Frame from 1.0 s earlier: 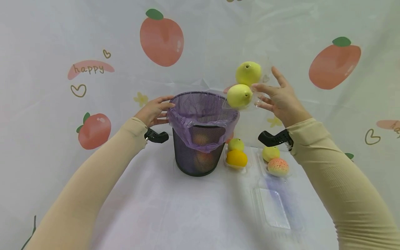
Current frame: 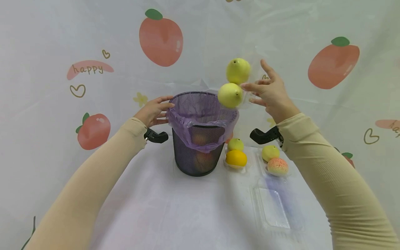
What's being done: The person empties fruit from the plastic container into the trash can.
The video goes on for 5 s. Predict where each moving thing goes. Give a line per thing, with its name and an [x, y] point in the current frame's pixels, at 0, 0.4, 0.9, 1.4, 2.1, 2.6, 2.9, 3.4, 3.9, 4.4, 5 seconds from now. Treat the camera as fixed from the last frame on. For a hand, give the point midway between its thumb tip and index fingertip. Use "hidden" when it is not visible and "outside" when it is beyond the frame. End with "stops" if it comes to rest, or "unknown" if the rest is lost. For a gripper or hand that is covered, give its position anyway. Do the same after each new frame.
clear plastic container: [239, 82] [239, 80] [250, 81] [259, 91] [258, 125] [249, 167] [242, 182] [226, 202] [221, 204] stops
pale yellow lemon: [230, 95] [185, 149] hidden hidden hidden hidden hidden hidden hidden hidden hidden
pale yellow lemon: [238, 71] [220, 99] hidden hidden hidden hidden hidden hidden hidden hidden hidden
right hand: [250, 70] [252, 69] [265, 69] [274, 88] [278, 125] [267, 165] [257, 178] [241, 193] [235, 193] [237, 195] [237, 197]

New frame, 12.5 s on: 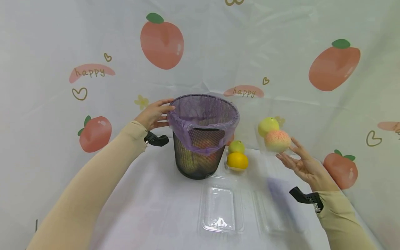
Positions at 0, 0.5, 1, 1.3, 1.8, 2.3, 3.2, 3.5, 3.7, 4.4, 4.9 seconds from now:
clear plastic container: hidden [272, 114] [258, 102] [253, 96] [249, 92] [244, 90] [239, 86] [237, 85] [237, 84] [237, 80] [246, 78]
pale yellow lemon: hidden [267, 103] [253, 91] [249, 84] [244, 80] [237, 80] [231, 78] [228, 78] [228, 77] [233, 91] [202, 138]
pink speckled peach: hidden [274, 118] [259, 107] [254, 101] [249, 97] [244, 97] [239, 94] [237, 95] [237, 95] [203, 141] hidden

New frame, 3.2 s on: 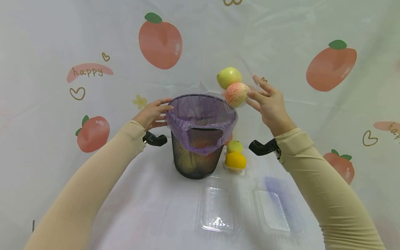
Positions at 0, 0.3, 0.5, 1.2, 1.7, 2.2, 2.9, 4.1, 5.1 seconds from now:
clear plastic container: [238, 86] [235, 85] [235, 84] [235, 80] [244, 78] [259, 83] [278, 108] [274, 161] hidden
pale yellow lemon: [229, 78] [227, 78] [226, 77] [231, 91] [200, 137] hidden hidden hidden hidden
pink speckled peach: [237, 94] [235, 95] [235, 95] [201, 141] hidden hidden hidden hidden hidden
right hand: [251, 83] [248, 83] [247, 83] [248, 80] [255, 78] [275, 89] [297, 121] [294, 160] unknown

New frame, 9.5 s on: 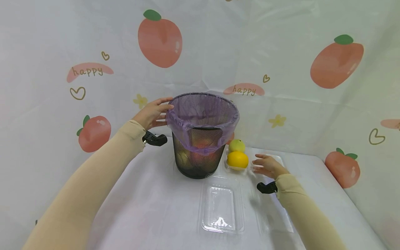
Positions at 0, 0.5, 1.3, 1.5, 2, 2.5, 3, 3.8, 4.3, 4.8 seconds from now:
clear plastic container: [237, 159] [237, 159] [237, 159] [237, 159] [236, 157] [241, 157] [246, 150] [260, 135] [266, 120] [265, 103]
yellow-green fruit: [237, 146] [237, 146] [237, 146] [237, 145] [234, 145] [239, 145] [244, 139] [258, 122] [265, 107] [266, 89]
orange-yellow lemon: [238, 160] [238, 160] [238, 160] [237, 159] [236, 159] [241, 158] [246, 153] [259, 139] [265, 123] [263, 108]
right hand: [254, 160] [252, 162] [249, 162] [249, 162] [250, 158] [256, 156] [263, 150] [280, 137] [287, 122] [287, 101]

